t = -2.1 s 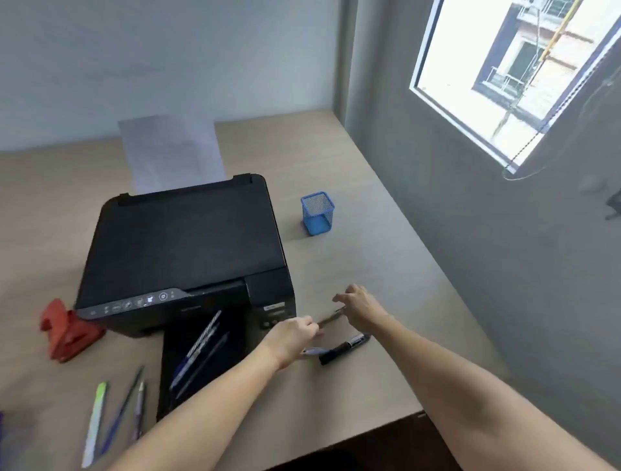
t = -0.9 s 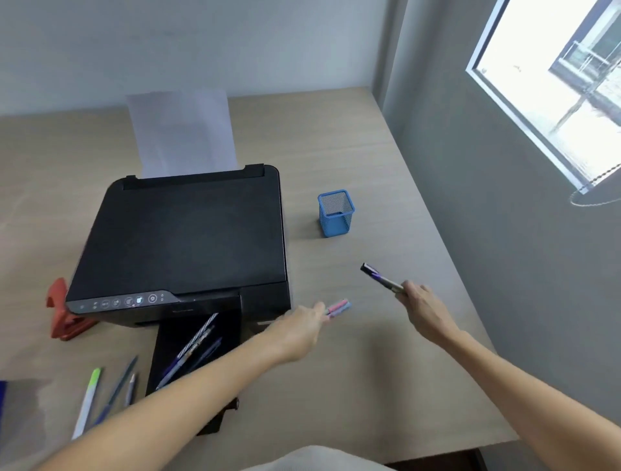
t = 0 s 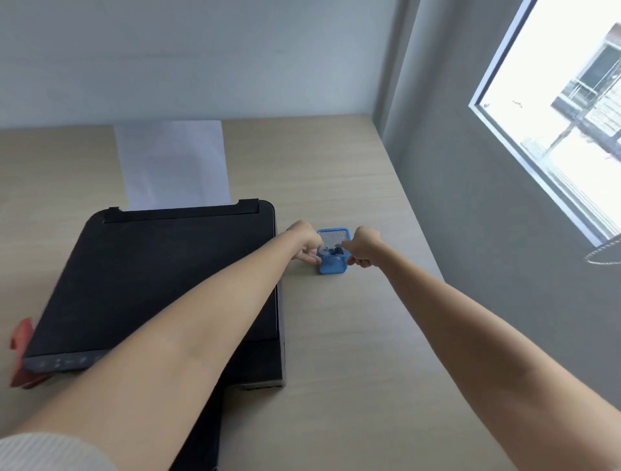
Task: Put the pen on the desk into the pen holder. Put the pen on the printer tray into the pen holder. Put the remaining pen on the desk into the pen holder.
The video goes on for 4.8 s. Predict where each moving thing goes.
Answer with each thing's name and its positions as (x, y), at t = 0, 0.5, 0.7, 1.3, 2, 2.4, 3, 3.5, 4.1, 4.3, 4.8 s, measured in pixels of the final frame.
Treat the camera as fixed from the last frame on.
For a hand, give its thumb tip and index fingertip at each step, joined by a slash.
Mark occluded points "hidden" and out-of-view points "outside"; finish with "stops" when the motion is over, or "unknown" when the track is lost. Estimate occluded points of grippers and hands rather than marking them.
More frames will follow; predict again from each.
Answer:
pair of blue and white pens: (162, 412) (162, 412) (167, 404) (151, 427) (103, 423) (167, 390) (155, 303) (320, 218) (322, 246) hidden hidden
blue-capped ballpoint pen: (173, 425) (173, 425) (173, 425) (187, 444) (194, 425) (202, 433) (354, 271) (358, 230) hidden hidden hidden
left hand: (320, 247)/(315, 250) (159, 388)/(155, 401) (139, 438)/(131, 434) (119, 466)/(112, 470) (59, 382)/(70, 391) (158, 394)/(152, 389) (174, 276)/(178, 292) (321, 215)/(329, 213) (305, 210)/(306, 206) (224, 222)/(228, 219) (13, 440)/(11, 446)
right hand: (347, 242)/(355, 251) (321, 363)/(319, 373) (262, 435)/(256, 448) (203, 435)/(207, 425) (176, 431)/(191, 438) (178, 438)/(202, 445) (360, 268)/(363, 263) (365, 227)/(360, 222) (339, 214)/(330, 217) (279, 213)/(272, 217) (15, 367)/(13, 363)

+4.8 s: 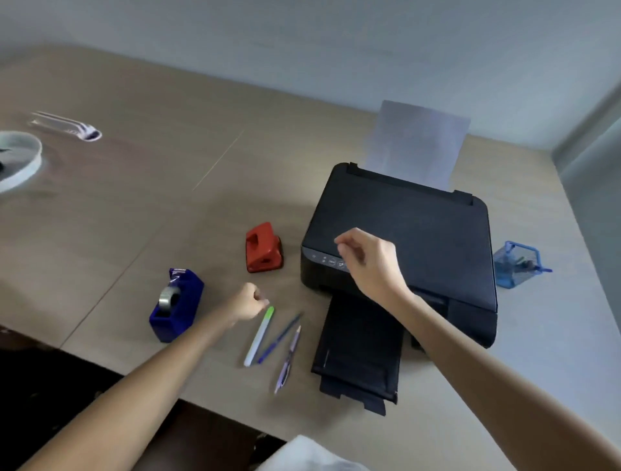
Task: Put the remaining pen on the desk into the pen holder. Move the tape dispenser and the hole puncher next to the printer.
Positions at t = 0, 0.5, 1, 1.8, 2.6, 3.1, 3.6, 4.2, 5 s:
green-capped highlighter and blue pen: (259, 335) (254, 309) (266, 314) (339, 274) (533, 252) hidden hidden hidden hidden
silver and purple pen: (288, 359) (288, 359) (305, 346) (572, 290) (548, 264) hidden hidden hidden hidden
blue tape dispenser: (177, 305) (177, 305) (177, 305) (177, 305) (177, 305) (177, 305) (177, 305) (184, 303) (233, 229)
red hole puncher: (263, 248) (263, 248) (263, 248) (263, 248) (263, 248) (263, 248) (263, 248) (259, 248) (318, 178)
left hand: (268, 300)/(262, 304) (248, 311)/(251, 310) (270, 319)/(265, 322) (364, 281)/(351, 287) (529, 248)/(529, 255) (521, 212)/(504, 221) (309, 216)/(310, 220) (192, 306)/(175, 302) (240, 226)/(234, 219)
right hand: (344, 247)/(338, 245) (304, 324)/(308, 325) (310, 325)/(306, 328) (583, 261)/(568, 274) (551, 260)/(556, 264) (547, 237)/(550, 242) (374, 204)/(364, 196) (255, 239)/(267, 240) (327, 182)/(335, 177)

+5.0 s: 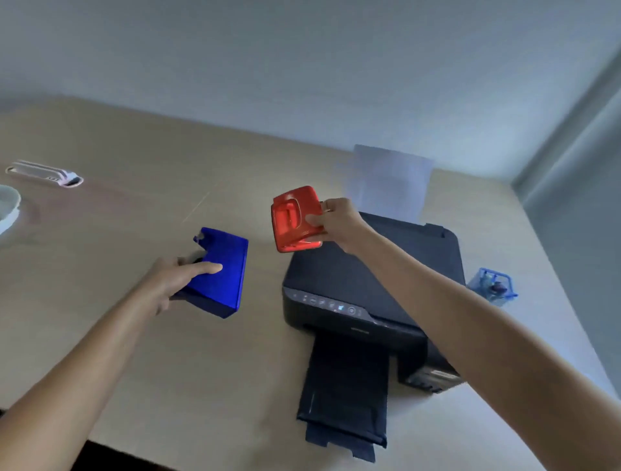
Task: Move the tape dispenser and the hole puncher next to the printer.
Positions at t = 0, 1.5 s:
blue tape dispenser: (215, 272) (487, 323)
red hole puncher: (297, 219) (516, 314)
left hand: (221, 270)/(215, 262) (501, 329)/(483, 321)
right hand: (305, 224)/(313, 219) (531, 316)/(534, 314)

